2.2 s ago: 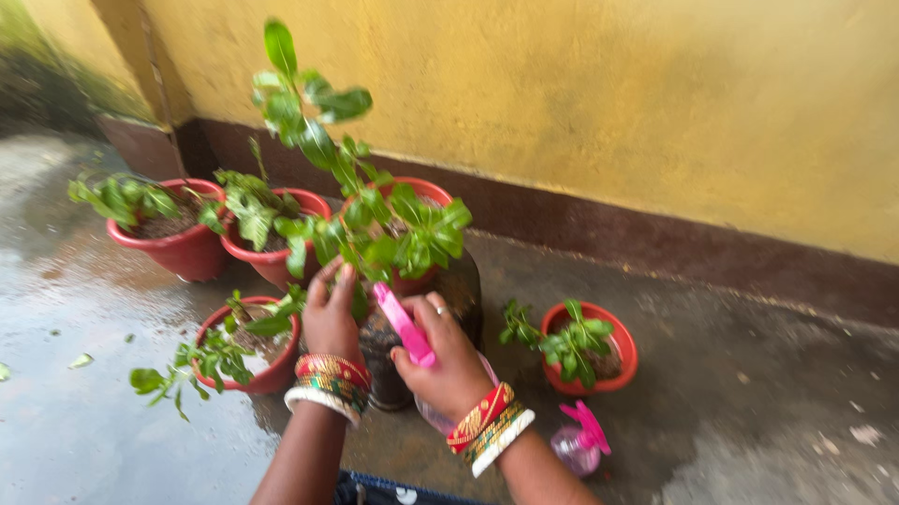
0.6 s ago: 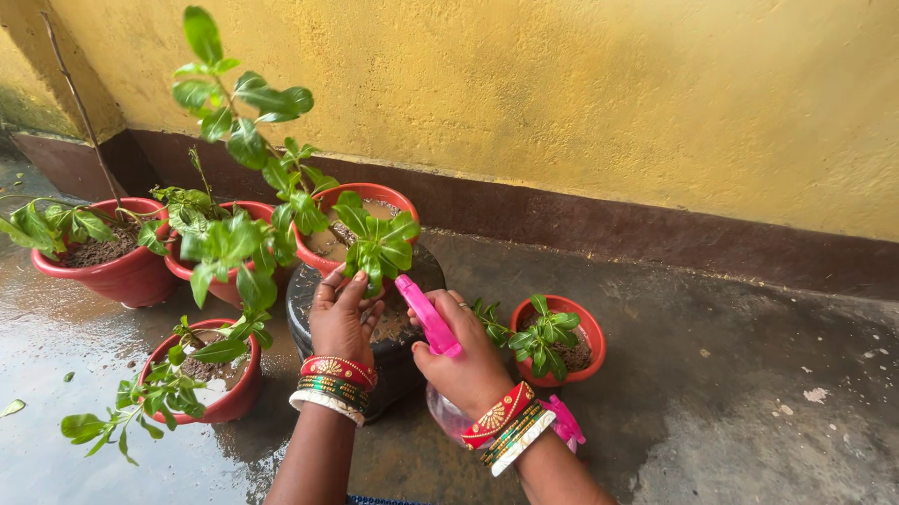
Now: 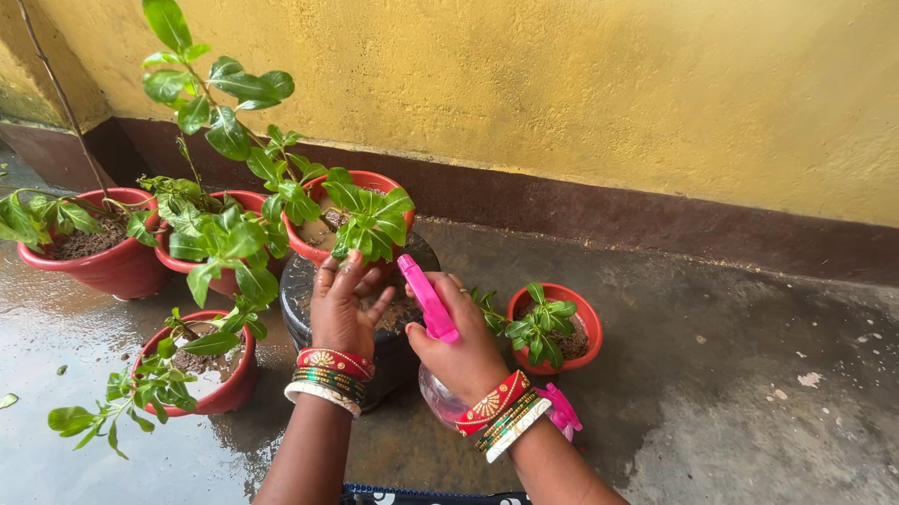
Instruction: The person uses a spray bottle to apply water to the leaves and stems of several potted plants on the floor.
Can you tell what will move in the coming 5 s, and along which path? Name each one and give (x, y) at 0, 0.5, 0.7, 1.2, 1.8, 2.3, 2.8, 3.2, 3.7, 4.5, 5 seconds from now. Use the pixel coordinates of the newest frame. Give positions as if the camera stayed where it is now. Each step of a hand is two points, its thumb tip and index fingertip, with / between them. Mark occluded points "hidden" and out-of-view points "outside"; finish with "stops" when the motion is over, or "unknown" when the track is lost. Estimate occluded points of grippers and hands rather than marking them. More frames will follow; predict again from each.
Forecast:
clear spray bottle with pink trigger: (444, 346) (442, 350) (435, 351) (437, 350) (435, 359) (443, 360) (433, 346) (382, 379) (344, 340) (371, 344) (387, 352)
left hand: (352, 258)/(349, 252) (352, 254)/(353, 245) (375, 254)/(380, 243) (377, 260)/(377, 256) (365, 275)/(367, 266) (361, 296)/(357, 274) (451, 376)/(396, 288) (401, 351)/(353, 283) (362, 312)/(317, 261) (386, 338)/(346, 278) (405, 341)/(366, 282)
right hand: (411, 328)/(414, 280) (405, 328)/(407, 289) (396, 334)/(400, 283) (400, 334)/(403, 288) (391, 344)/(391, 295) (402, 340)/(408, 296) (387, 307)/(404, 268) (337, 411)/(351, 292) (400, 317)/(373, 324) (453, 227)/(452, 229) (429, 225)/(413, 220)

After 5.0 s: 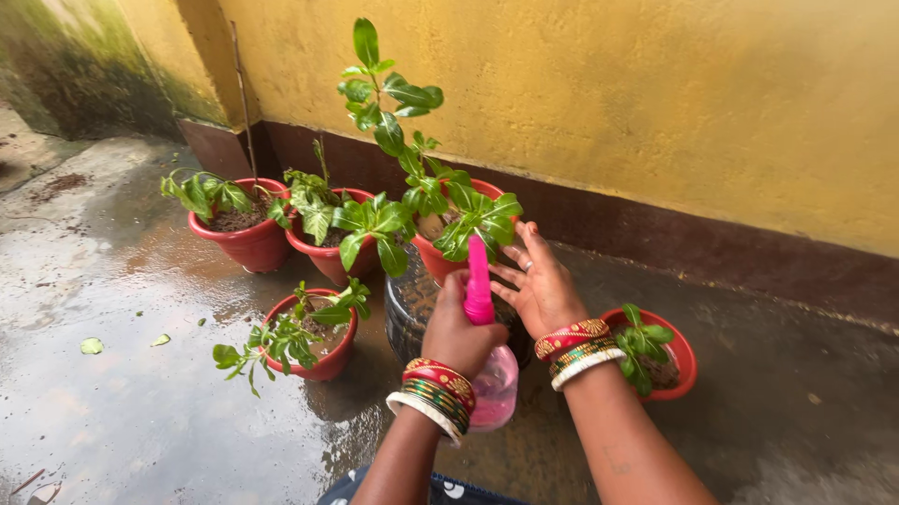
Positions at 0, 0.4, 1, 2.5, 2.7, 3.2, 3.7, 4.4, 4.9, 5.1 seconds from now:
clear spray bottle with pink trigger: (483, 337) (476, 336) (473, 334) (437, 319) (443, 332) (456, 342) (460, 345) (439, 318) (488, 335) (509, 314)
left hand: (501, 329)/(471, 272) (492, 334)/(470, 282) (509, 305)/(463, 272) (460, 297)/(442, 263) (468, 305)/(450, 279) (482, 321)/(472, 285) (485, 323)/(472, 293) (459, 294)/(428, 257) (507, 319)/(476, 267) (478, 304)/(462, 276)
right hand: (535, 227)/(515, 224) (543, 233)/(514, 230) (530, 226)/(505, 226) (519, 227)/(491, 222) (526, 222)/(492, 221) (526, 215)/(501, 209) (516, 222)/(494, 223) (474, 291)/(477, 232) (477, 331)/(479, 253) (499, 311)/(508, 234)

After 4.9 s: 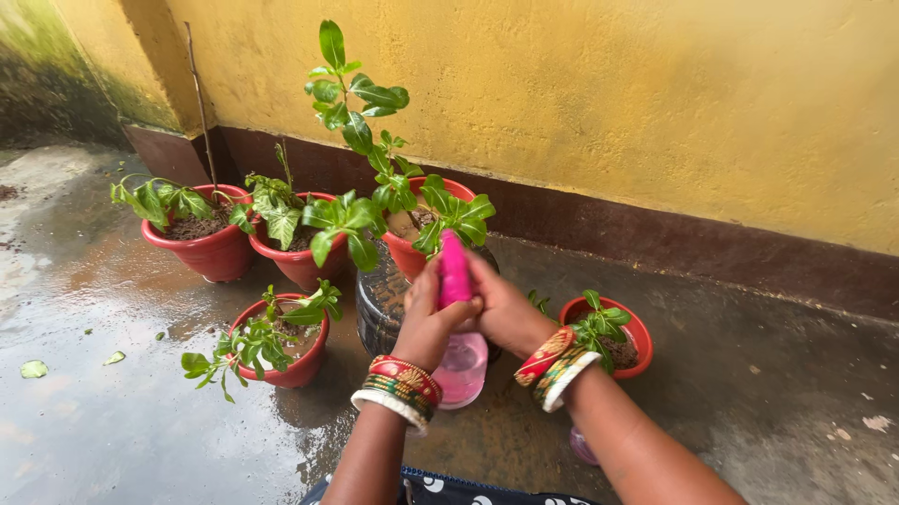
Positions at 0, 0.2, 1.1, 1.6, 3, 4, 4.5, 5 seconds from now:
clear spray bottle with pink trigger: (455, 321) (474, 299) (502, 255) (516, 267) (511, 337) (498, 345) (494, 346) (498, 340)
red pot with tall leafy plant: (428, 224) (428, 224) (414, 208) (414, 235) (411, 226) stops
left hand: (473, 305)/(441, 258) (445, 293)/(428, 269) (393, 257)/(381, 235) (440, 280)/(427, 264) (444, 281)/(429, 275) (397, 249)/(381, 259) (399, 253)/(406, 244) (419, 272)/(418, 250)
right hand: (445, 316)/(444, 243) (465, 296)/(470, 225) (463, 247)/(464, 205) (479, 261)/(485, 204) (472, 321)/(478, 270) (463, 330)/(466, 273) (457, 336)/(462, 279) (462, 328)/(464, 278)

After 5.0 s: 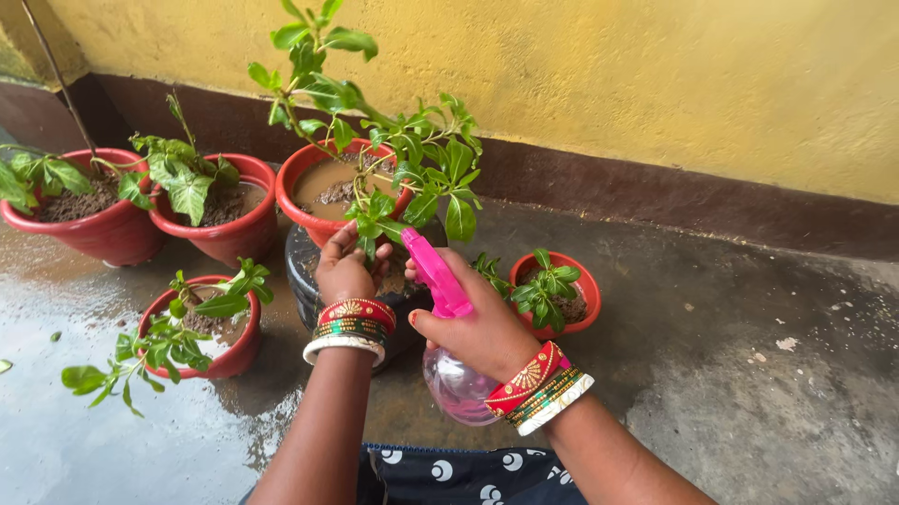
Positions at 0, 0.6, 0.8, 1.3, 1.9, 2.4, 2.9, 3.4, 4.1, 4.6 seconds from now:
clear spray bottle with pink trigger: (455, 328) (468, 304) (439, 298) (443, 306) (449, 331) (440, 329) (442, 313) (444, 315) (438, 323) (463, 319)
left hand: (359, 249)/(355, 223) (356, 227)/(357, 220) (362, 226)/(361, 220) (361, 238)/(359, 233) (359, 220)/(329, 215) (329, 230)/(338, 220) (311, 218)/(330, 216) (293, 224)/(323, 205) (250, 224)/(304, 193) (293, 252)/(339, 255)
right hand: (413, 319)/(410, 260) (423, 287)/(433, 223) (397, 285)/(401, 234) (408, 295)/(411, 251) (413, 317)/(409, 268) (402, 319)/(393, 263) (402, 301)/(406, 247) (401, 301)/(405, 250) (398, 305)/(400, 256) (427, 297)/(431, 250)

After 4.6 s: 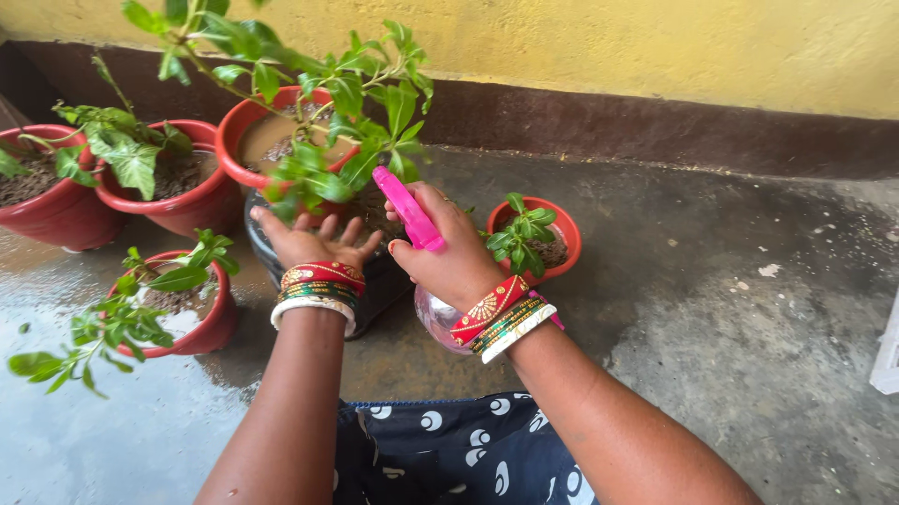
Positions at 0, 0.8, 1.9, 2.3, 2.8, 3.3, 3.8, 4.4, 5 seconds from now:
clear spray bottle with pink trigger: (433, 262) (424, 265) (407, 264) (414, 257) (419, 255) (429, 253) (429, 250) (410, 259) (417, 259)
left hand: (251, 209)/(307, 210) (297, 161)/(322, 153) (298, 171)/(291, 153) (312, 196)/(296, 173) (327, 179)/(294, 143) (322, 185)/(282, 143) (313, 177)/(282, 145) (265, 187)/(256, 179) (280, 186)/(281, 188)
right hand: (392, 242)/(390, 191) (386, 256)/(377, 216) (363, 245)/(353, 203) (374, 236)/(361, 199) (373, 238)/(362, 195) (386, 235)/(374, 199) (387, 227)/(376, 188) (370, 242)/(355, 204) (373, 239)/(367, 210)

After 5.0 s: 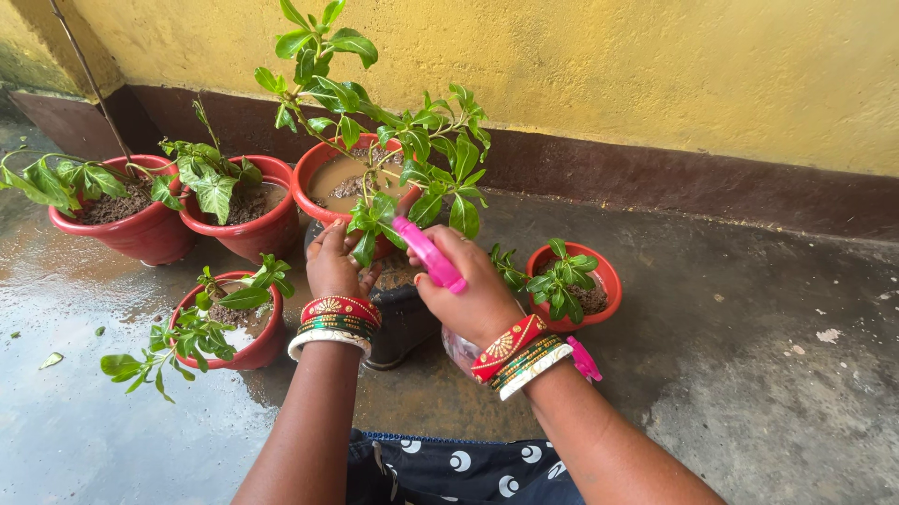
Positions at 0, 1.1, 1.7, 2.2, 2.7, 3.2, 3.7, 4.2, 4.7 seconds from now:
clear spray bottle with pink trigger: (458, 299) (488, 306) (482, 301) (486, 293) (481, 290) (485, 275) (494, 282) (485, 286) (497, 283)
red pot with tall leafy plant: (358, 187) (363, 210) (353, 210) (359, 206) (349, 215) (354, 208) stops
left hand: (337, 222)/(337, 224) (317, 221)/(287, 229) (331, 238)/(335, 245) (344, 239)/(337, 275) (318, 243)/(336, 255) (454, 107)/(349, 88) (378, 142)/(388, 143) (353, 166)/(390, 161) (349, 162)/(379, 158)
right hand: (420, 278)/(416, 251) (446, 276)/(451, 240) (446, 278)/(449, 236) (449, 263)/(453, 225) (447, 271)/(450, 227) (451, 228)/(459, 189) (452, 245)/(460, 199) (433, 250)/(439, 208) (455, 248)/(449, 203)

